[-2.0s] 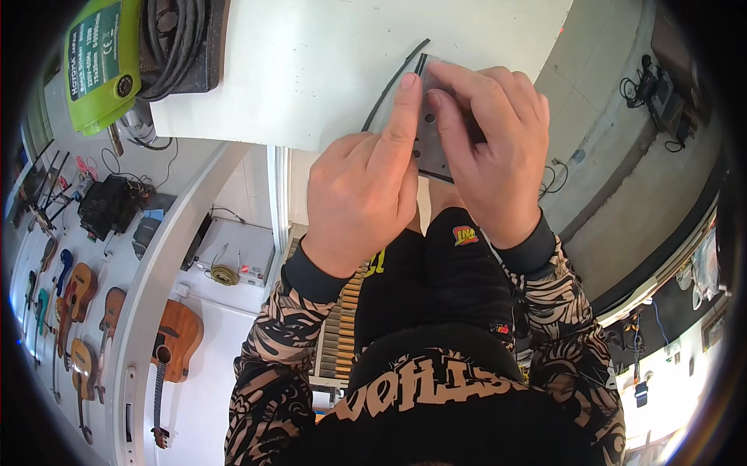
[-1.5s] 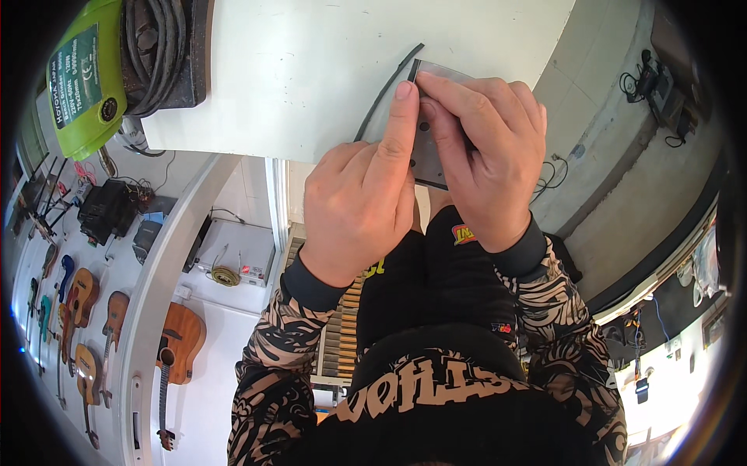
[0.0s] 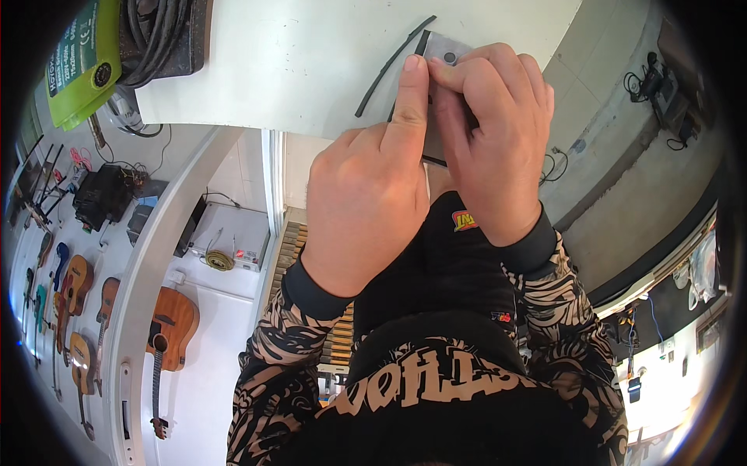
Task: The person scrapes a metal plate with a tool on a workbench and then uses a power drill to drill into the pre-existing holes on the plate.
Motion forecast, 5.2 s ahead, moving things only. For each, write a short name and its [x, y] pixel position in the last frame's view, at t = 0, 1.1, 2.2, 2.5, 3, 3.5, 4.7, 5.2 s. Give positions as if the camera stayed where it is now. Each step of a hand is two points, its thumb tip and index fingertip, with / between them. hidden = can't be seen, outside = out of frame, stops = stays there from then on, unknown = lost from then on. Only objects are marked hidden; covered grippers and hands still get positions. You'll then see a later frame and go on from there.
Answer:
square perforated metal plate with black backing: [453, 107] [452, 97] [443, 101] [445, 100] [465, 102] [490, 100] [471, 114] [472, 115]
left hand: [401, 149]/[409, 59] [382, 184]/[388, 114] [371, 207]/[378, 148] [365, 207]/[373, 150] [358, 204]/[381, 150] [364, 177]/[374, 109] [406, 145]/[432, 72] [410, 148]/[436, 70]
right hand: [438, 87]/[441, 78] [444, 72]/[453, 73] [446, 67]/[461, 74] [456, 71]/[465, 65] [499, 86]/[535, 54] [529, 133]/[529, 128] [460, 118]/[459, 65] [460, 117]/[461, 65]

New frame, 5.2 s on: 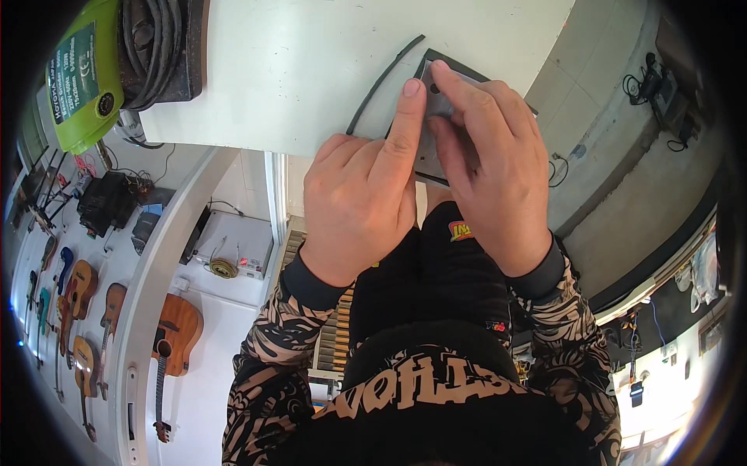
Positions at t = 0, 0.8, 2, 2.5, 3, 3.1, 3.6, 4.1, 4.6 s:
square perforated metal plate with black backing: [455, 123] [448, 116] [458, 118] [454, 115] [447, 114] [444, 113] [437, 111] [437, 111] [457, 106]
small gray cutter blade: hidden hidden [416, 78] hidden hidden hidden hidden hidden [345, 134]
left hand: [395, 158]/[414, 80] [394, 166]/[405, 79] [380, 163]/[408, 91] [374, 171]/[400, 96] [377, 194]/[386, 122] [372, 201]/[384, 127] [363, 217]/[374, 156] [363, 220]/[373, 161] [348, 205]/[339, 154]
right hand: [444, 126]/[441, 72] [439, 117]/[435, 82] [442, 113]/[439, 76] [442, 112]/[440, 77] [441, 105]/[437, 73] [435, 105]/[434, 72] [434, 100]/[434, 69] [434, 100]/[434, 69] [479, 91]/[505, 43]

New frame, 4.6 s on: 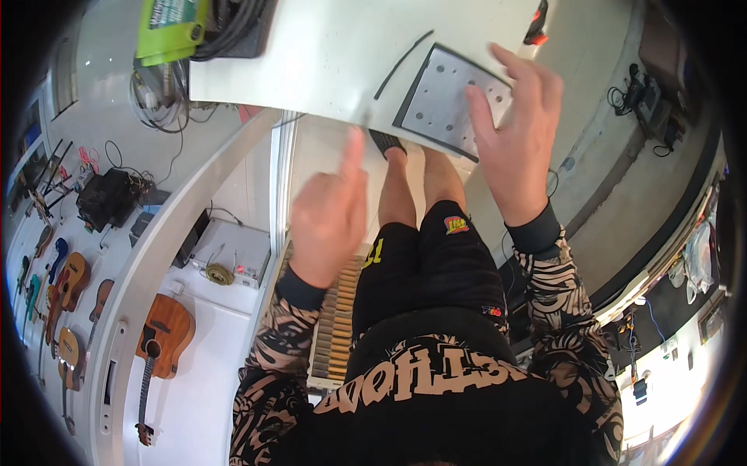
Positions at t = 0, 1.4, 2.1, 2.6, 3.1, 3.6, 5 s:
square perforated metal plate with black backing: [456, 101] [641, 331] [637, 332] [627, 416] [547, 448] outside [211, 52]
small gray cutter blade: [366, 119] [301, 31] [301, 31] [301, 31] [301, 31] hidden hidden
thin black rubber strip: [472, 62] [694, 299] [705, 340] hidden [600, 465] outside hidden
left hand: [363, 184]/[361, 133] [641, 330]/[657, 291] [650, 335]/[649, 329] [615, 434]/[618, 431] [565, 445]/[578, 432] outside [133, 97]/[156, 27]
right hand: [473, 91]/[493, 50] [692, 308]/[703, 300] unknown

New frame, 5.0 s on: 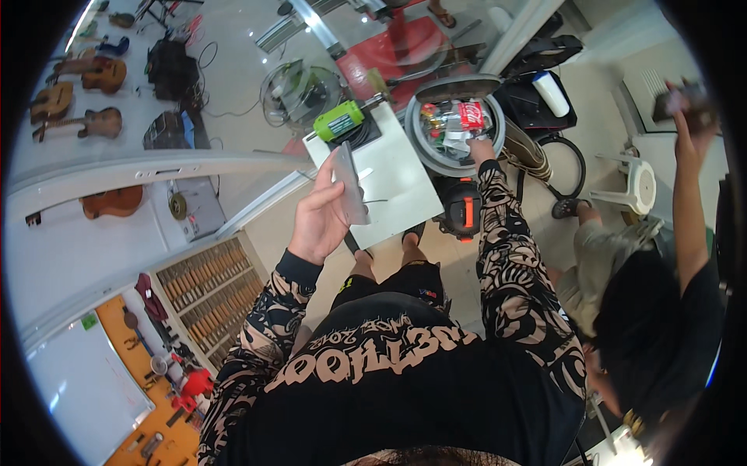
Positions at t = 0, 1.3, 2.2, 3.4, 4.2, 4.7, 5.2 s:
square perforated metal plate with black backing: [351, 184] [240, 276] [325, 251] [315, 406] [371, 441] stops
left hand: [339, 179]/[346, 150] [245, 255]/[240, 235] [329, 258]/[308, 236] [315, 404]/[308, 397] [376, 437]/[381, 440] [378, 433]/[381, 431] [335, 448]/[338, 447]
right hand: [466, 140]/[471, 137] [296, 258]/[293, 246] [371, 232]/[371, 226] [294, 385]/[299, 380] [300, 399]/[305, 401] [313, 446]/[315, 451] [325, 459]/[327, 464]

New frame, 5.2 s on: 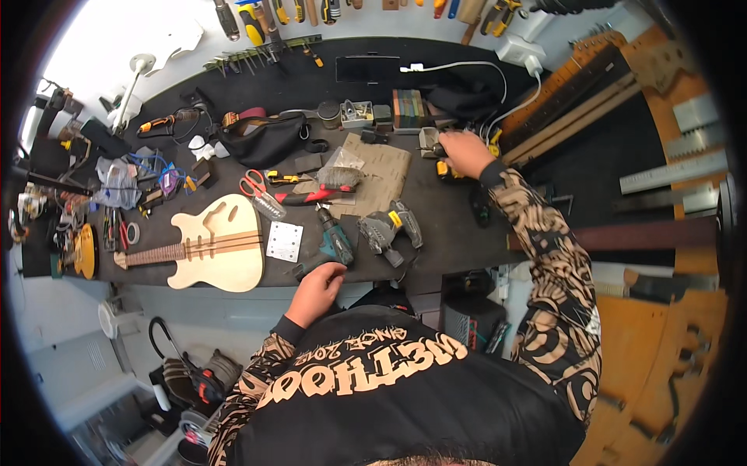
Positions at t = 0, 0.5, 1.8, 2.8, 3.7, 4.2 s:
yellow and black cordless drill: [469, 160] [435, 156] [205, 318] [204, 282] [214, 316] [228, 301]
small metal drill bit: hidden hidden hidden [203, 173] [306, 229] [342, 248]
left hand: [340, 277]/[341, 268] [408, 160]/[429, 123] [203, 293]/[184, 261] [232, 281]/[223, 263] [232, 316]/[196, 299] [242, 315]/[221, 284]
right hand: [446, 158]/[446, 143] [424, 98]/[423, 108] [143, 240]/[161, 262] [200, 155]/[191, 185] [312, 67]/[314, 74] [338, 235]/[336, 240]

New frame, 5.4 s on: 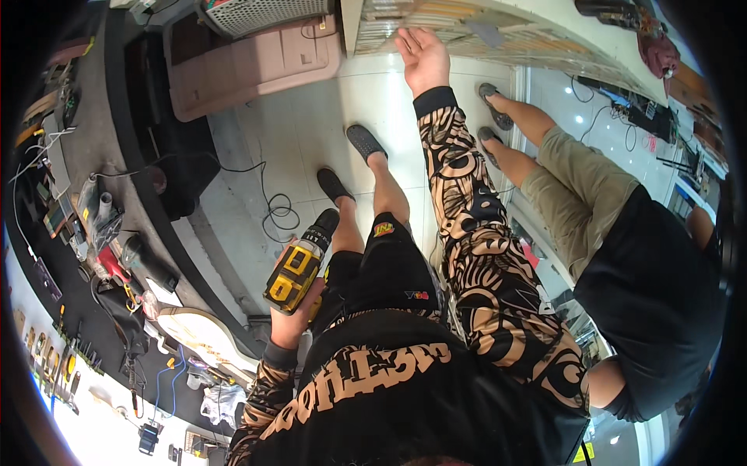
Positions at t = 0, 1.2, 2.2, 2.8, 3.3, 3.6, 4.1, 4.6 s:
yellow and black cordless drill: [299, 268] [303, 261] [311, 257] [310, 253] [312, 248] [310, 245] [314, 248] [322, 246]
clear plastic drawer with hex keys: hidden [416, 41] [414, 58] [407, 43] hidden hidden hidden hidden
left hand: [318, 282]/[300, 257] [323, 281]/[302, 252] [330, 274]/[322, 256] [329, 268]/[320, 251] [332, 264]/[323, 246] [331, 260]/[321, 241] [334, 262]/[325, 245] [342, 263]/[334, 244]
right hand: [421, 30]/[418, 24] [428, 30]/[417, 28] [416, 80]/[417, 79] [409, 51]/[409, 48] [412, 95]/[417, 85] [409, 121]/[409, 125] [405, 77]/[412, 77] [393, 76]/[400, 78]

